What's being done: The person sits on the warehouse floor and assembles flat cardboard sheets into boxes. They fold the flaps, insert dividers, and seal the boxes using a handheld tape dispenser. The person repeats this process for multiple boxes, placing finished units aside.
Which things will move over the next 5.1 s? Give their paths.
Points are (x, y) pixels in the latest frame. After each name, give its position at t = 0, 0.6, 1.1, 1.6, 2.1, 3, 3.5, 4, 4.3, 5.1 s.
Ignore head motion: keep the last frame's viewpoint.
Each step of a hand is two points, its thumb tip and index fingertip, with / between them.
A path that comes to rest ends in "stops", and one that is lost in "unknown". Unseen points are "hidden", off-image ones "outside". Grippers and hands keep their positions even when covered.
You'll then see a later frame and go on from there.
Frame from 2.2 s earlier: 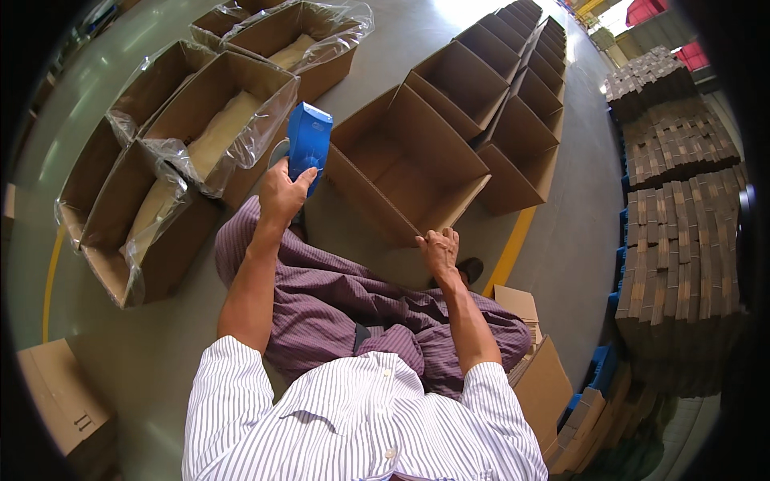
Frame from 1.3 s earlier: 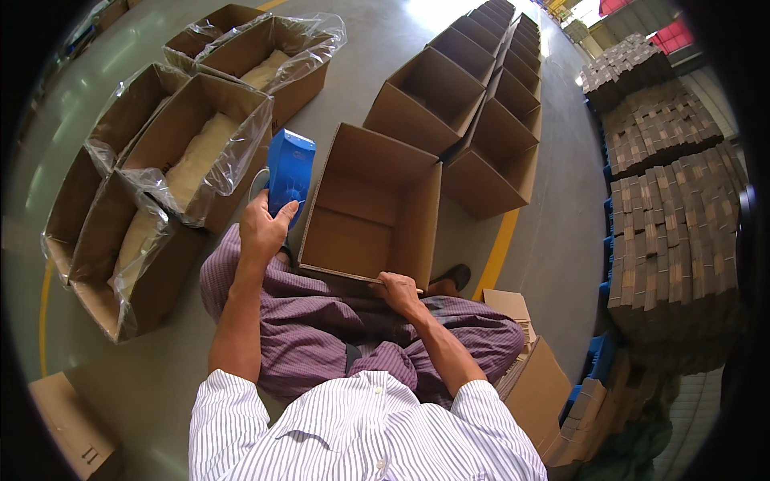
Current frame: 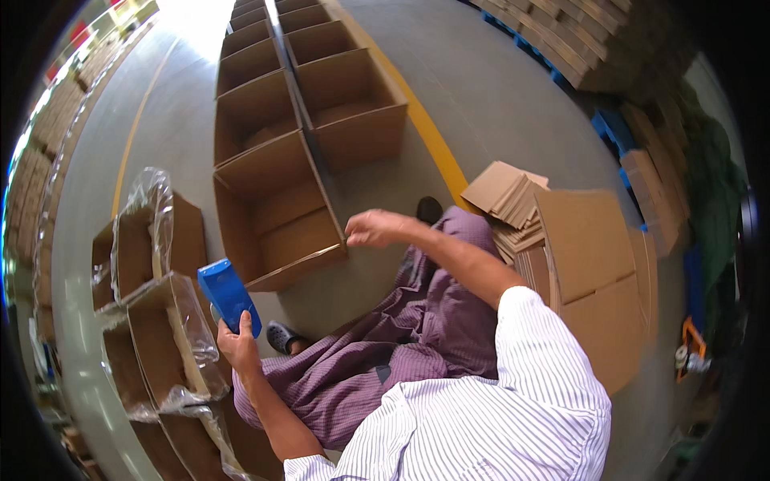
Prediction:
blue tape dispenser: (229, 297) (166, 356) (168, 371) (173, 386) (192, 387) (209, 404) (203, 396) (196, 401) (209, 398) (234, 401)
small cardboard insert sheet: (491, 186) (491, 186) (491, 184) (482, 176) (394, 127) (283, 218) (304, 233) stops
left hand: (244, 312)/(237, 310) (190, 366)/(176, 372) (187, 374)/(167, 388) (189, 387)/(172, 397) (215, 394)/(205, 402) (227, 408)/(224, 415) (222, 399)/(216, 406) (220, 398)/(214, 404) (232, 399)/(226, 403) (254, 401)/(245, 406)
right hand: (352, 243)/(352, 235) (468, 239)/(467, 239) (478, 219)/(476, 225) (480, 209)/(476, 212) (434, 165)/(432, 172) (311, 222)/(313, 226) (359, 244)/(359, 242) (433, 261)/(422, 261) (438, 255)/(428, 255) (430, 258)/(419, 260)

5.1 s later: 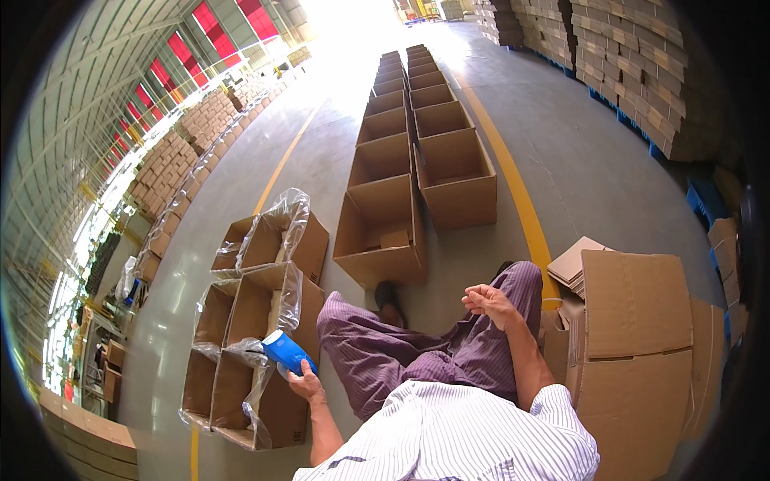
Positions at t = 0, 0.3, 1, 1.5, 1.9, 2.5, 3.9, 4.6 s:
blue tape dispenser: (288, 354) (295, 351) (316, 336) (319, 330) (325, 344) (328, 327) (351, 251) (320, 336)
large foldable cardboard carton: (635, 355) (635, 355) (635, 355) (635, 355) (635, 355) (635, 355) (648, 370) (671, 334)
left hand: (302, 360)/(293, 364) (308, 357)/(300, 360) (329, 345)/(321, 345) (332, 341)/(325, 341) (338, 353)/(331, 353) (340, 336)/(335, 335) (358, 266)/(351, 266) (326, 337)/(321, 339)
right hand: (471, 291)/(466, 293) (470, 293)/(465, 295) (469, 305)/(468, 305) (464, 302)/(463, 298) (464, 313)/(464, 309) (472, 313)/(471, 307) (627, 364)/(617, 362) (664, 361)/(665, 358)

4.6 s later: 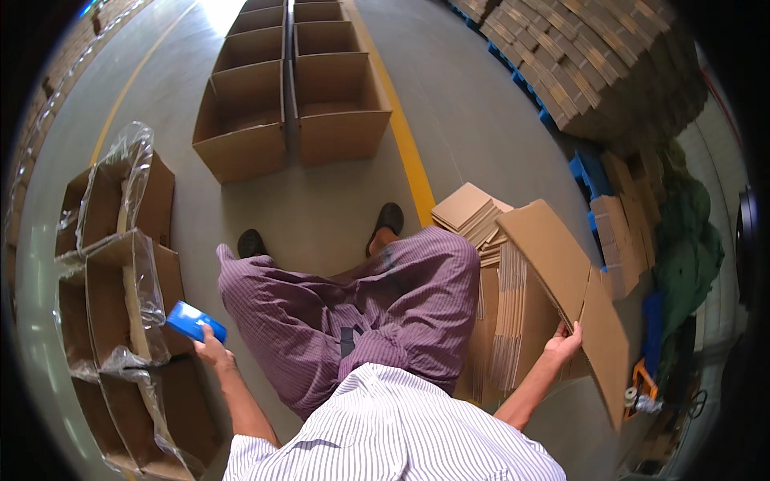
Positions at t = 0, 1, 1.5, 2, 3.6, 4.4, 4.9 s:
blue tape dispenser: (195, 323) (272, 380) hidden hidden hidden hidden hidden
large foldable cardboard carton: (575, 295) (371, 236) (373, 267) (385, 279) (324, 211) (330, 167) (326, 134)
left hand: (203, 324)/(197, 325) (281, 381)/(279, 382) (254, 328)/(241, 306) (332, 388)/(322, 342) (355, 336)/(331, 304) (353, 295)/(336, 262) (356, 251)/(339, 222)
right hand: (577, 321)/(576, 317) (477, 214)/(466, 212) (417, 209)/(414, 208) (362, 216)/(371, 212) (326, 250)/(345, 217) unknown

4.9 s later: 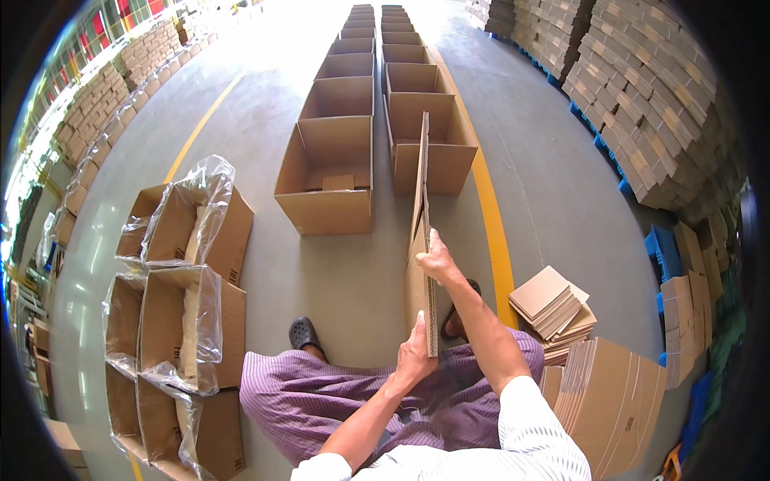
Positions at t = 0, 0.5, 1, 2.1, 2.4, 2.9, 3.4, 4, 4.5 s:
large foldable cardboard carton: (421, 240) (422, 209) (416, 178) (409, 313) (413, 311) (412, 312) (420, 340) (387, 291) (427, 327)
left hand: (430, 343)/(418, 312) (436, 295)/(421, 260) (421, 239)/(416, 228) (362, 388)/(360, 356) (367, 415)/(369, 367) (375, 380)/(364, 335) (359, 403)/(362, 394) (294, 311)/(301, 307) (362, 371)/(350, 368)
right hand: (419, 255)/(432, 228) (420, 208)/(429, 191) (418, 238)/(419, 225) (487, 271)/(487, 262) (453, 275)/(463, 263) (439, 279)/(459, 252) (486, 322)/(509, 303) (451, 327)/(459, 308) (500, 281)/(497, 270)

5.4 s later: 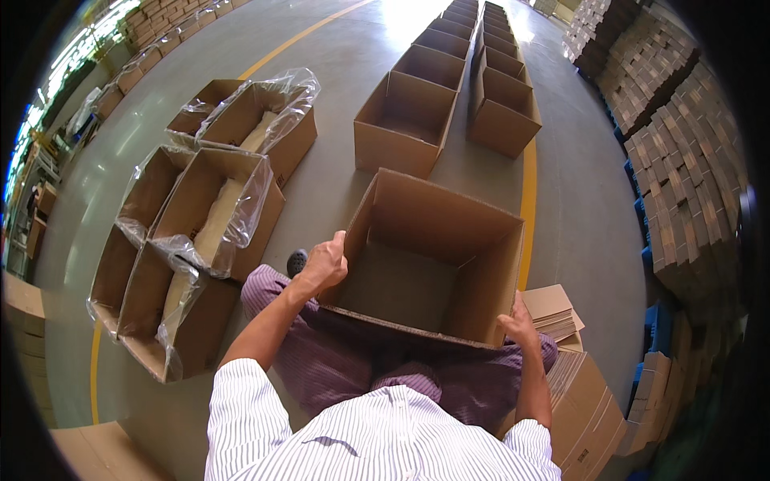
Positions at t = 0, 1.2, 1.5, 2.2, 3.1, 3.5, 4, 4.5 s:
large foldable cardboard carton: (423, 261) (417, 267) (420, 265) (414, 254) (414, 249) (419, 271) (410, 274) (405, 289)
left hand: (339, 254)/(340, 235) (391, 293)/(387, 249) (402, 288)/(391, 249) (407, 314)/(396, 306) (392, 239)/(386, 231) (338, 233)/(335, 231) (359, 237)/(347, 232) (347, 257)/(335, 257)
right hand: (503, 316)/(507, 290) (422, 317)/(433, 278) (415, 302)/(420, 265) (408, 287)/(403, 257) (489, 199)/(483, 187) (480, 234)/(481, 238) (472, 286)/(483, 282) (478, 280)/(478, 280)

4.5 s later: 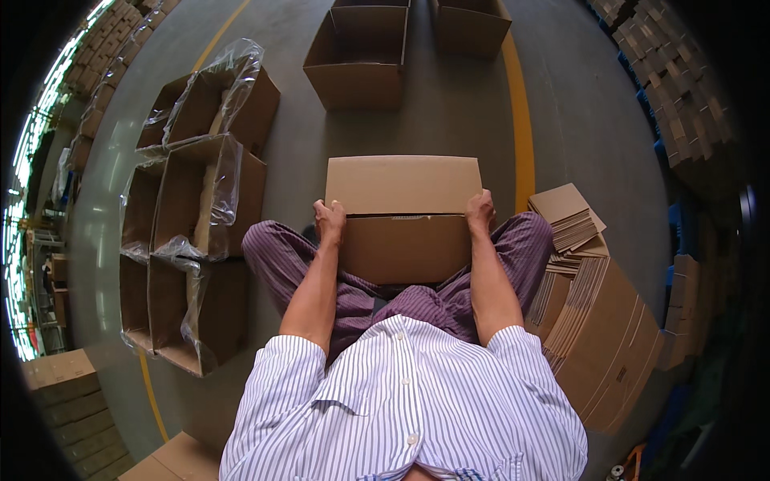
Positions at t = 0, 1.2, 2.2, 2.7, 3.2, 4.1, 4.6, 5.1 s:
large foldable cardboard carton: (403, 216) (400, 233) (404, 226) stops
left hand: (334, 200)/(324, 203) (328, 158)/(332, 173) (376, 201)/(358, 177) (388, 227)/(378, 195) (391, 227)/(382, 196) (390, 225)/(382, 197) (387, 228)/(382, 199) (387, 232)/(383, 203)
right hand: (479, 192)/(480, 192) (470, 164)/(470, 172) (456, 183)/(473, 169) (413, 217)/(419, 192) (404, 233)/(409, 207) (427, 245)/(438, 221) (441, 238)/(445, 221) (455, 237)/(459, 221)

